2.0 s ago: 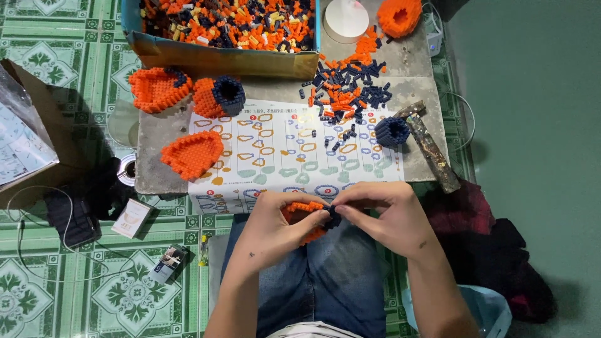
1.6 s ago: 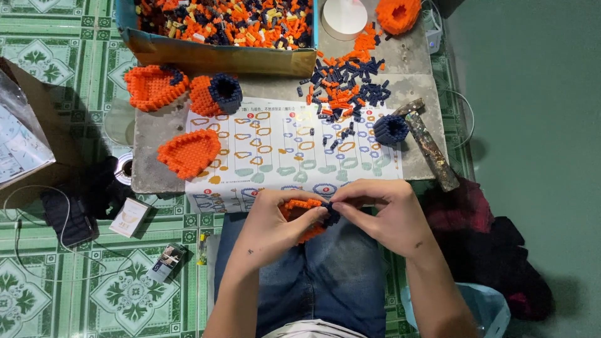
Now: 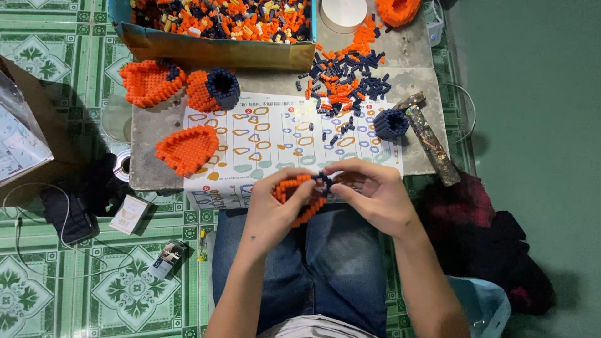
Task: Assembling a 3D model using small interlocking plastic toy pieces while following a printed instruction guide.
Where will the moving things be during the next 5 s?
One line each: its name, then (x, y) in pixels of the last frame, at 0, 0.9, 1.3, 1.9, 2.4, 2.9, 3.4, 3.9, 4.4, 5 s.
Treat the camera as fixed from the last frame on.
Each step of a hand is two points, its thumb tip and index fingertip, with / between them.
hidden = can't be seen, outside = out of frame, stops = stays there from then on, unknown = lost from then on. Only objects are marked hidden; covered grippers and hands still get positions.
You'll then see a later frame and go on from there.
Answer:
orange and navy brick ring: (301, 197) (286, 170) (288, 169) (294, 174) stops
all-orange brick shell: (187, 149) (187, 149) (187, 149) (187, 149) (192, 152) (220, 165) (215, 169) (219, 170) (222, 172) (215, 167)
left hand: (313, 188)/(316, 177) outside unknown
right hand: (332, 186)/(326, 167) (295, 155)/(287, 143) (300, 165)/(297, 143) (316, 171)/(309, 142) (311, 181)/(310, 155) (309, 186)/(311, 157) (305, 187)/(310, 157) (301, 190)/(307, 157) (306, 182)/(306, 157) (310, 182)/(308, 158)

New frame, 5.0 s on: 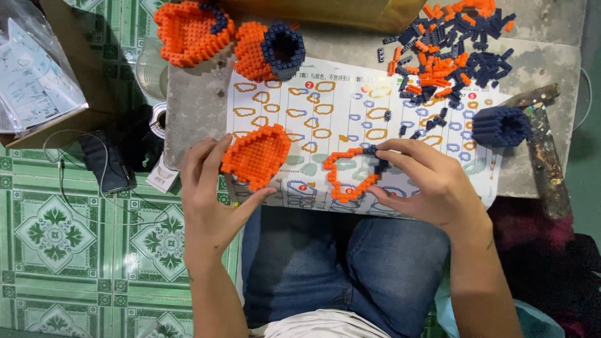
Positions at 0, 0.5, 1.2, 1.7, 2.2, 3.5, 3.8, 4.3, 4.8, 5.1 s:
orange and navy brick ring: (355, 173) (372, 180) (365, 179) stops
all-orange brick shell: (255, 157) (246, 159) (260, 163) (260, 166) (260, 167) (259, 174) stops
left hand: (272, 186)/(232, 136) (239, 190)/(211, 139) (248, 199)/(232, 141) (248, 197)/(227, 141) (253, 197)/(228, 145) (242, 204)/(230, 147) stops
right hand: (374, 182)/(378, 153) (395, 193)/(397, 160) (388, 193)/(391, 158) stops

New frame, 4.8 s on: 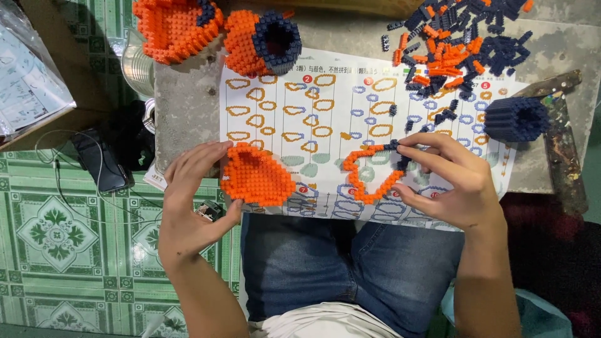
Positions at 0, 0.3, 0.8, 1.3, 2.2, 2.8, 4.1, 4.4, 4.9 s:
orange and navy brick ring: (375, 172) (375, 171) (375, 171) (375, 170) (382, 158) (382, 156) (382, 152) stops
all-orange brick shell: (256, 176) (257, 175) (257, 178) (256, 175) (254, 156) (254, 156) (258, 154) (264, 163) (282, 155)
orange brick cone with navy cuff: (262, 43) (262, 43) (262, 43) (262, 43) (262, 43) (264, 38) (274, 63) stops
left hand: (241, 205)/(225, 150) (242, 205)/(226, 149) (243, 205)/(227, 153) (244, 203)/(226, 150) (201, 57)/outside (266, 76)/(271, 0) (275, 175)/(260, 126) (286, 184)/(267, 135) (290, 146)/(265, 92)
right hand: (398, 188)/(400, 150) (398, 187)/(401, 149) (399, 187)/(401, 150) (400, 185)/(401, 147) (407, 168)/(410, 136) (407, 167)/(410, 133) stops

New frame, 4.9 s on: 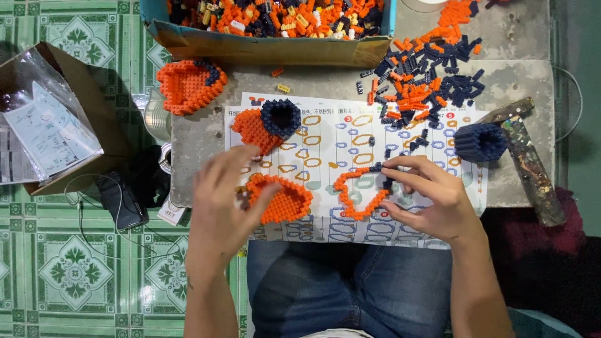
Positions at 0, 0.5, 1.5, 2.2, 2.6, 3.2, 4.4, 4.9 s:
orange and navy brick ring: (362, 191) (363, 192) (363, 188) (363, 189) (363, 193) (362, 194) (356, 213) (356, 213)
orange brick shell with navy trim: (191, 85) (191, 85) (181, 79) (187, 105) (182, 99) (218, 187) (310, 221) (295, 214)
orange brick cone with navy cuff: (267, 125) (267, 124) (254, 119) stops
left hand: (282, 189)/(260, 148) (277, 145)/(257, 103) (202, 105)/(170, 69) (186, 133)/(162, 118) (196, 119)/(146, 80) (226, 203)/(185, 157) (279, 221)/(236, 173) (285, 220)/(256, 174)
right hand: (387, 204)/(383, 172) (384, 202)/(383, 172) (384, 195)/(382, 168) (385, 191)/(382, 167) (385, 194)/(382, 171) (385, 196)/(377, 169) (329, 222)/(322, 175) (318, 216)/(306, 171)

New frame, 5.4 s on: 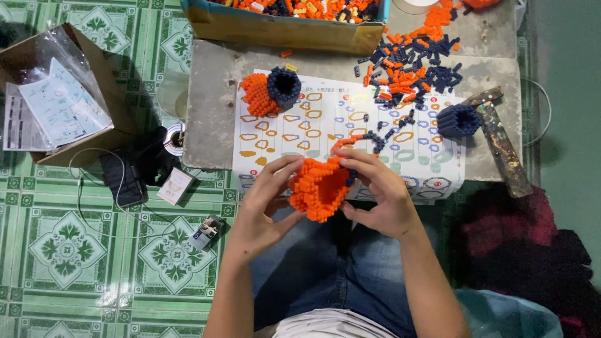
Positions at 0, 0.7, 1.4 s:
all-orange brick shell: (301, 188) (326, 215) (332, 218)
orange brick shell with navy trim: (327, 188) (353, 217) (353, 220)
left hand: (309, 214)/(305, 160) (334, 248)/(328, 186) (345, 255)/(339, 192)
right hand: (333, 200)/(336, 158) (356, 236)/(367, 185) (349, 246)/(357, 199)

